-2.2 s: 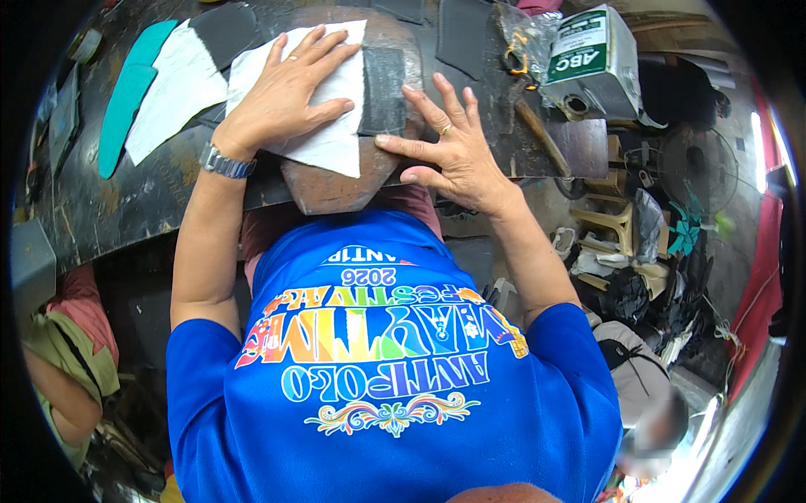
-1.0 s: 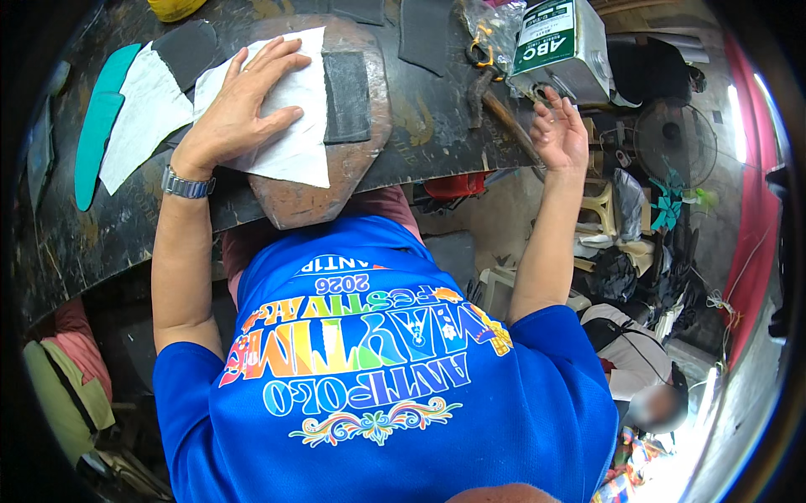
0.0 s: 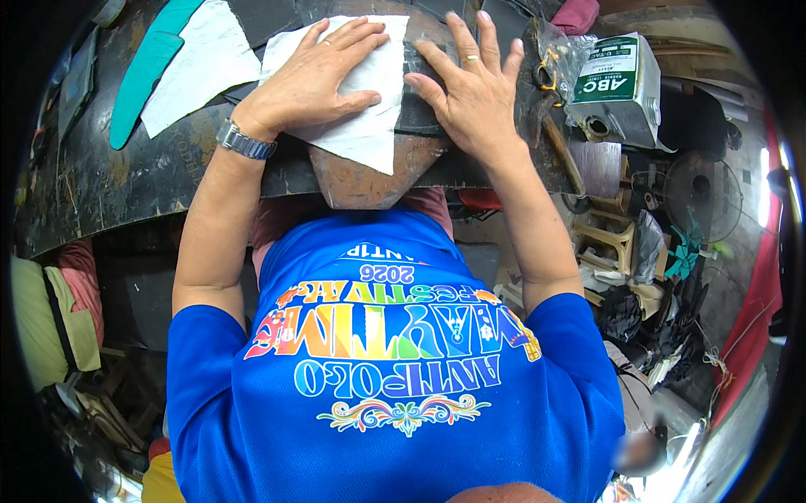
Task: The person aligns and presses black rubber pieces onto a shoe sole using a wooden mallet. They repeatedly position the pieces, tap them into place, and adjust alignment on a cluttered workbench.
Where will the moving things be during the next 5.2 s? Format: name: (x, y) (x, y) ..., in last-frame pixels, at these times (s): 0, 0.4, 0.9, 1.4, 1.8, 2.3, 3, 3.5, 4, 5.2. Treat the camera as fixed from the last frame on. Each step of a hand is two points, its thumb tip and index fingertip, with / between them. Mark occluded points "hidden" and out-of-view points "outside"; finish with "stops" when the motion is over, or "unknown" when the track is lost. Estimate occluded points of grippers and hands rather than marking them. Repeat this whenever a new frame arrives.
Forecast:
right hand: (404, 89)/(413, 46) (409, 96)/(395, 63) (416, 172)/(402, 129) (584, 128)/(588, 125) (589, 113)/(582, 116) (581, 131)/(543, 106) (413, 168)/(400, 124) (430, 161)/(424, 120) (576, 130)/(572, 116) (521, 98)/(512, 81)

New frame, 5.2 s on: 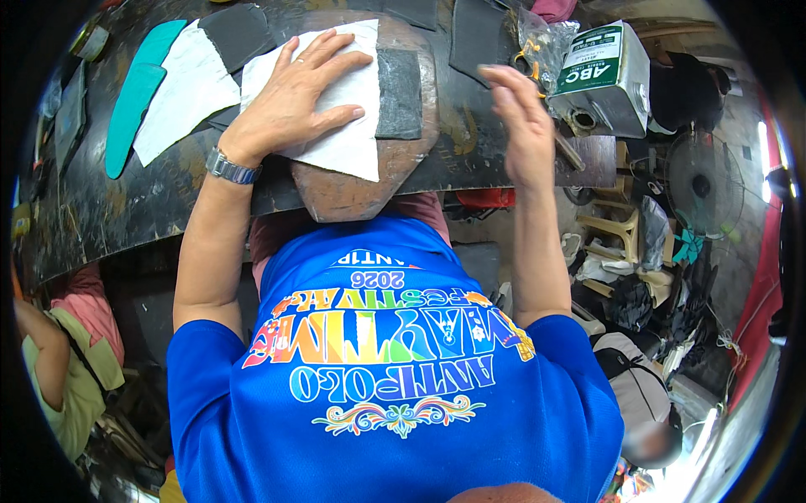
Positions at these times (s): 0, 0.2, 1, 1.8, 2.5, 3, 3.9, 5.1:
left hand: (351, 108)/(364, 57) (351, 107)/(365, 57) (353, 108)/(366, 55) (352, 111)/(358, 50) (346, 111)/(356, 49) (345, 99)/(351, 44) stops
right hand: (500, 94)/(490, 77) (428, 75)/(417, 59) (412, 116)/(404, 82) (479, 74)/(465, 46) (564, 103)/(562, 108) (579, 121)/(568, 111) (385, 93)/(372, 75) (396, 135)/(382, 109)

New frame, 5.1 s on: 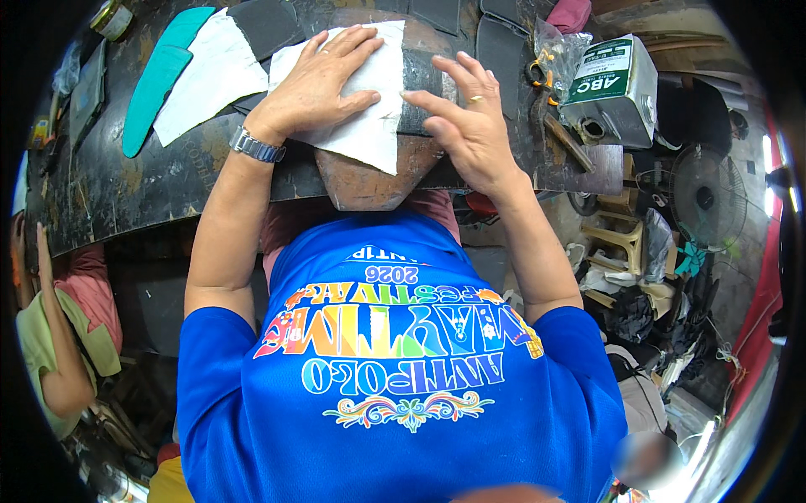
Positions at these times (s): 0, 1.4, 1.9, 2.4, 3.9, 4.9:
white fabric shoe piece with black ends: (354, 94) (352, 98) (350, 94) (346, 93) (337, 10) (337, 10)
left hand: (369, 95)/(376, 39) (370, 98)/(377, 38) (368, 100)/(375, 39) (356, 46)/(355, 19) (262, 64)/(251, 46) (257, 60)/(250, 55)
right hand: (419, 132)/(405, 107) (409, 173)/(395, 135) (390, 150)/(383, 103) (451, 144)/(458, 102) (447, 137)/(488, 94) (386, 62)/(397, 6)

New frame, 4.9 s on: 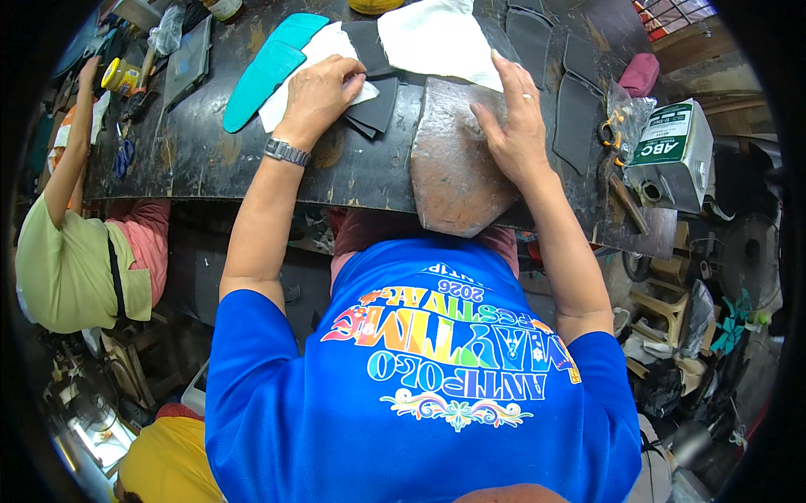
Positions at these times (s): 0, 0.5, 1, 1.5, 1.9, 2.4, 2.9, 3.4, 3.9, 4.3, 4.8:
white fabric shoe piece with black ends: (321, 75) (299, 53) (436, 139) (439, 157) (441, 162) (439, 163) (443, 180) (444, 181) (438, 171) stops
left hand: (364, 78)/(358, 71) (278, 48)/(290, 36) (477, 174)/(474, 165) (474, 162)/(481, 137) (483, 105)/(487, 92) (486, 103)/(485, 92) (491, 86)/(493, 66) (473, 200)/(478, 148) (460, 191)/(473, 116) (452, 192)/(473, 111) (442, 190)/(471, 110)
right hand: (481, 105)/(496, 57) (619, 187)/(622, 175) (638, 174)/(632, 178) (654, 189)/(650, 184) (641, 191)/(637, 190) (614, 218)/(648, 170) (480, 199)/(523, 135) (570, 163)/(546, 115) (482, 169)/(474, 139) (487, 167)/(473, 144) (475, 235)/(469, 204)

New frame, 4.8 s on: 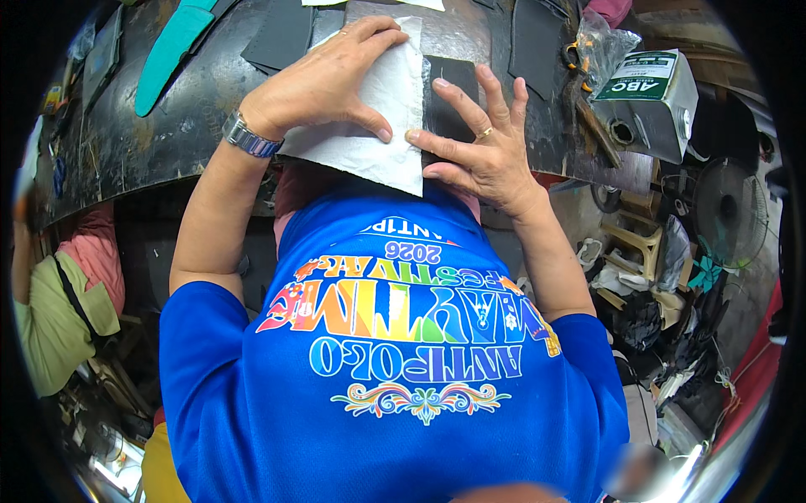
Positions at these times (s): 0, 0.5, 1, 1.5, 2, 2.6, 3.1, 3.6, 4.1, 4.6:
white fabric shoe piece with black ends: (369, 111) (357, 93) (355, 90) (356, 88) (365, 83) (366, 84) (367, 80) stops
left hand: (378, 128)/(405, 34) (366, 117)/(389, 24) (364, 124)/(385, 36) (366, 120)/(386, 36) (376, 119)/(392, 35) (375, 115)/(390, 32) (367, 118)/(388, 34) (362, 131)/(384, 38) (360, 133)/(384, 39) (361, 125)/(386, 37)
right hand: (422, 174)/(412, 140) (569, 116)/(570, 98) (620, 112)/(608, 119) (635, 122)/(624, 117) (520, 117)/(479, 94) (424, 119)/(427, 87) (442, 162)/(418, 129) (598, 131)/(619, 122) (612, 117)/(608, 114) (633, 128)/(621, 114)

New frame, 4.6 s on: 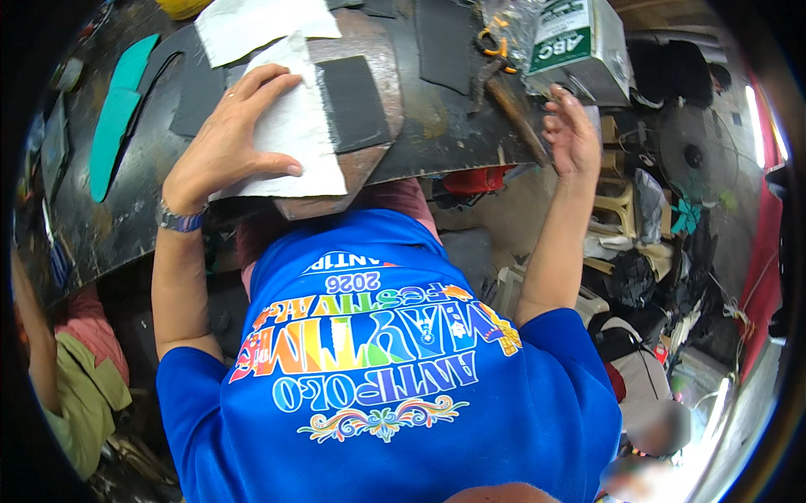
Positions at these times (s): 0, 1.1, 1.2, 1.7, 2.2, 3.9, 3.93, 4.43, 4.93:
left hand: (291, 169)/(294, 79) (289, 157)/(305, 60) (289, 155)/(305, 59) (282, 163)/(303, 59) (292, 159)/(298, 63) (294, 155)/(306, 59) stops
right hand: (567, 96)/(553, 85) (347, 103)/(327, 82) (354, 112)/(332, 95) (378, 187)/(358, 162) (547, 91)/(547, 89) (360, 89)/(343, 57) (358, 89)/(336, 60) (381, 147)/(354, 123) (395, 178)/(365, 144)

